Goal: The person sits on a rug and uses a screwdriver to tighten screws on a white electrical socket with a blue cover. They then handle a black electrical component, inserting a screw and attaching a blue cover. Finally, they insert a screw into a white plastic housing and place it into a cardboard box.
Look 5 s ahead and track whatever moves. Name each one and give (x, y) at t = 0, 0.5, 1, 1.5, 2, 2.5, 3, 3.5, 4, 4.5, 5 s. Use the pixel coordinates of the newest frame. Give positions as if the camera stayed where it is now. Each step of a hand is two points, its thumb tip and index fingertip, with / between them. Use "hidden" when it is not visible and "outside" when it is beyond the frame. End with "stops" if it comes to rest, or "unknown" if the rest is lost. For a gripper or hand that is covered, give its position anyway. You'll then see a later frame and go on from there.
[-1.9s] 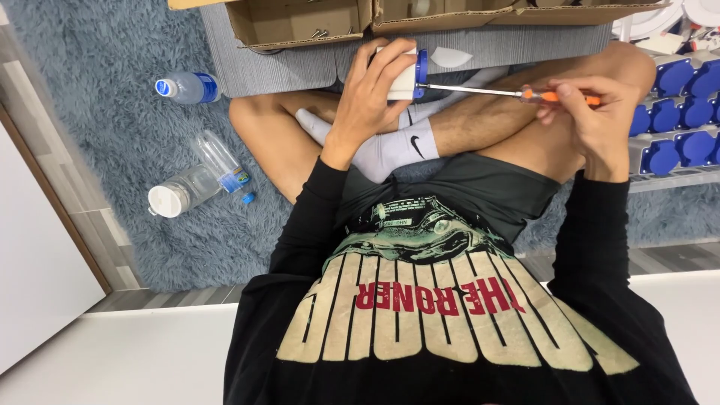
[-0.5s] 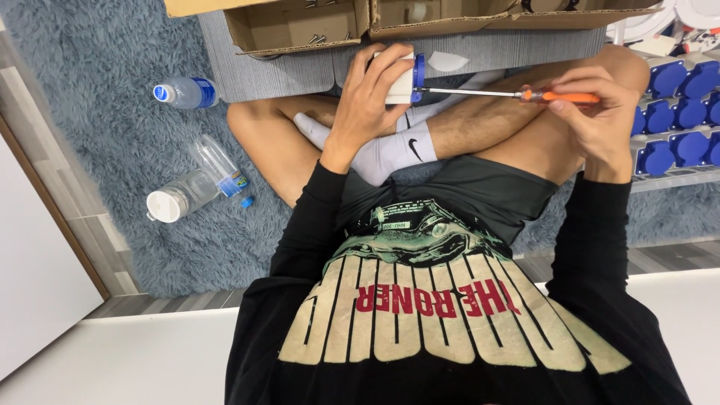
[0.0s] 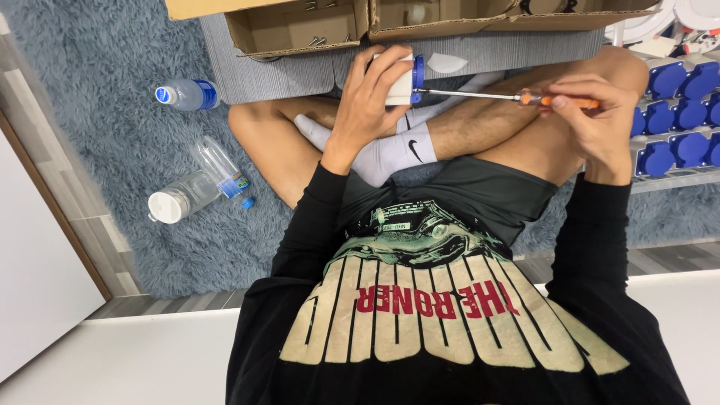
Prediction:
orange-handled screwdriver: (515, 98) (515, 100) (515, 98) (512, 94) (513, 93) (517, 91) (520, 82) (550, 91) (563, 94) (566, 83) (567, 78)
white plastic socket housing: (394, 80) (394, 80) (394, 79) (393, 79) (393, 75) (390, 74) (388, 73) (391, 65) stops
blue-capped socket with black terminal block: (417, 79) (419, 80) (419, 78) (418, 76) (418, 72) (415, 66) (413, 73) (417, 63) stops
left hand: (408, 92)/(408, 63) (404, 89)/(421, 67) (407, 85)/(421, 65) (418, 98)/(421, 67) (411, 91)/(420, 66) (415, 80)/(422, 65) (395, 72)/(400, 70) (391, 116)/(389, 102) (428, 95)/(415, 106) (429, 85)/(421, 93) (427, 82)/(418, 90)
right hand: (549, 99)/(551, 88) (557, 89)/(548, 90) (570, 76)/(544, 90) (557, 98)/(550, 76) (544, 103)/(556, 90) (548, 103)/(563, 95) (553, 97)/(568, 90) (589, 102)/(598, 95) (603, 105)/(612, 99) (605, 95)/(612, 87) (605, 93)/(613, 84)

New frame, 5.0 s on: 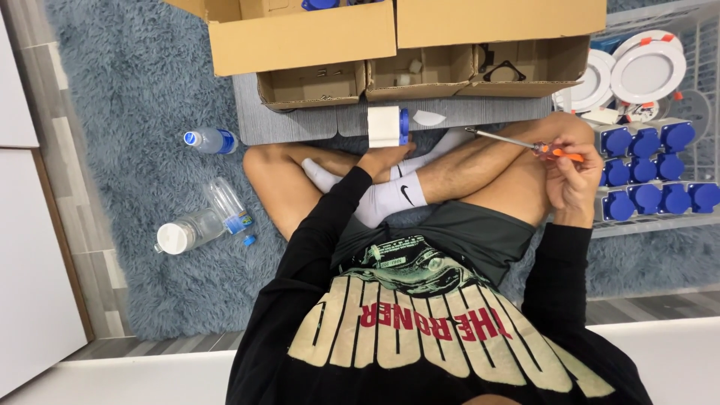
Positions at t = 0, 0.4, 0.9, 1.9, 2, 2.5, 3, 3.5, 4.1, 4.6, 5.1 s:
orange-handled screwdriver: (529, 145) (534, 146) (542, 149) (522, 130) (515, 134) (491, 140) (491, 140) (487, 139) (484, 139) (482, 142) (481, 145)
left hand: (414, 145)/(407, 151) (400, 156)/(407, 156) (397, 187)/(397, 189) (349, 112)/(345, 100) (378, 139)/(367, 110) (375, 136)/(381, 102) (390, 131)/(387, 119) (400, 136)/(389, 122) (393, 133)/(398, 123) stops
right hand: (561, 157)/(567, 150) (565, 158)/(571, 151) (569, 160)/(577, 152) (564, 147)/(570, 141) (560, 145)/(566, 141) (544, 144)/(545, 139) (542, 141)/(544, 136) (536, 140)/(538, 135) (530, 138)/(529, 135) (533, 139)/(526, 140) (534, 136)/(520, 156)

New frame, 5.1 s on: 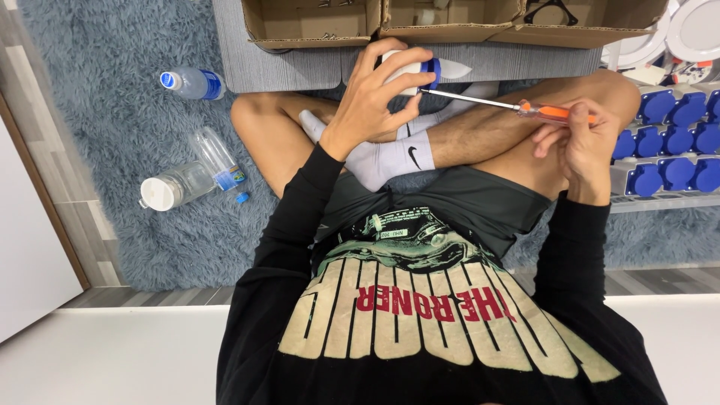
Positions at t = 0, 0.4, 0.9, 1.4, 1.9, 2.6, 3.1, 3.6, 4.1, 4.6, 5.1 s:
orange-handled screwdriver: (513, 107) (511, 104) (509, 111) (512, 103) (516, 104) (515, 105) (513, 106) (503, 99) (513, 95) (516, 100) (527, 102)
left hand: (417, 88)/(431, 78) (417, 89)/(431, 79) (417, 88)/(433, 79) (418, 90)/(434, 79) (417, 92)/(434, 81) (417, 93)/(434, 81) (422, 90)/(434, 79) (417, 84)/(433, 73) (419, 82)/(433, 73) (421, 81)/(429, 72) (431, 77)/(436, 74)
right hand: (579, 100)/(556, 122) (554, 116)/(559, 104) (558, 96)/(539, 111) (545, 122)/(563, 106) (559, 113)/(569, 102) (551, 113)/(565, 104) (558, 102)/(556, 98) (567, 83)/(541, 94) (547, 111)/(560, 95) (557, 106)/(555, 97) (569, 109)/(567, 100)

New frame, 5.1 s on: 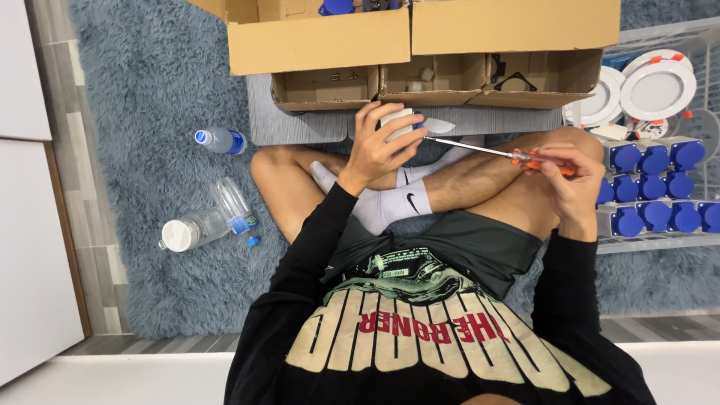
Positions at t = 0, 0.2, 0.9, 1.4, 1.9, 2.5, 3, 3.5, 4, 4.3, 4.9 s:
orange-handled screwdriver: (505, 155) (504, 154) (517, 154) (515, 144) (513, 151) (507, 153) stops
left hand: (421, 135)/(425, 132) (418, 137)/(422, 133) (360, 89)/(348, 79) (417, 136)/(408, 103) (399, 140)/(413, 122) (427, 144)/(426, 128) (426, 144)/(427, 129) (426, 142)/(432, 128) stops
right hand: (541, 160)/(538, 153) (543, 160)/(541, 152) (557, 169)/(554, 156) (563, 156)/(562, 148) (563, 154)/(562, 152) (553, 154)/(553, 152) (552, 149)/(550, 149) (556, 145)/(544, 157) (539, 155)/(536, 150) (531, 166)/(545, 151) (540, 154)/(542, 146)

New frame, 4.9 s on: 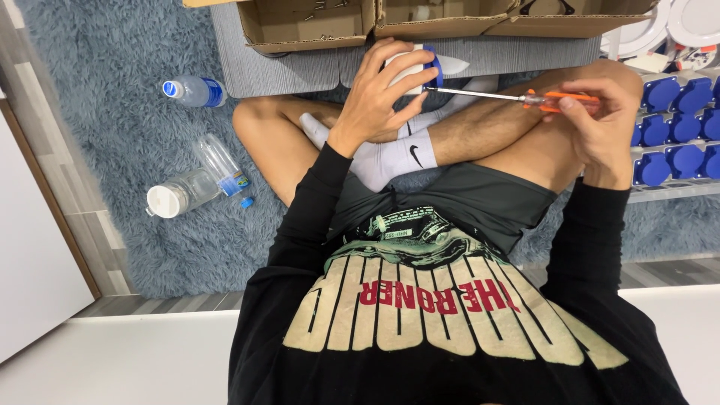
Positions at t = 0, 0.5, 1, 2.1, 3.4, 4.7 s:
orange-handled screwdriver: (519, 98) (518, 100) (518, 97) (520, 94) (522, 95) (462, 133)
left hand: (426, 89)/(435, 72) (425, 90)/(434, 72) (425, 91)/(436, 73) (424, 88)/(434, 72) (429, 83)/(429, 72) (351, 38)/(342, 40)
right hand: (560, 98)/(563, 87) (564, 85)/(553, 95) (573, 79)/(554, 89) (552, 104)/(561, 82) (559, 104)/(568, 94) (455, 137)/(451, 125)

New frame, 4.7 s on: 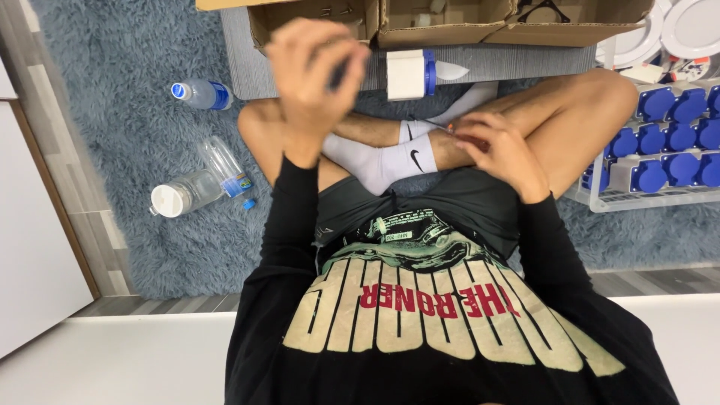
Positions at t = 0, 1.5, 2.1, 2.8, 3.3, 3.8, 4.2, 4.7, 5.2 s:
orange-handled screwdriver: (467, 139) (436, 97) (436, 97) (436, 97) (436, 97) (434, 108) (432, 116) (430, 124) (422, 173)
blue-capped socket with black terminal block: (430, 73) (439, 126) (431, 137) (386, 125) (385, 129) (377, 127) (361, 128) (357, 133) (365, 103)
left hand: (363, 45)/(354, 47) (418, 128)/(435, 99) (424, 150)/(434, 115) (375, 137)/(375, 103) (385, 152)/(378, 100) (384, 149)/(366, 110) (369, 149)/(348, 117) (379, 149)/(367, 111) (355, 120)/(372, 73)
right hand: (459, 144)/(456, 132) (428, 154)/(457, 94) (446, 136)/(444, 128) (516, 120)/(511, 128) (532, 80)/(535, 63) (431, 91)/(428, 91) (436, 79)/(437, 88) (423, 115)/(412, 113) (422, 160)/(408, 164)

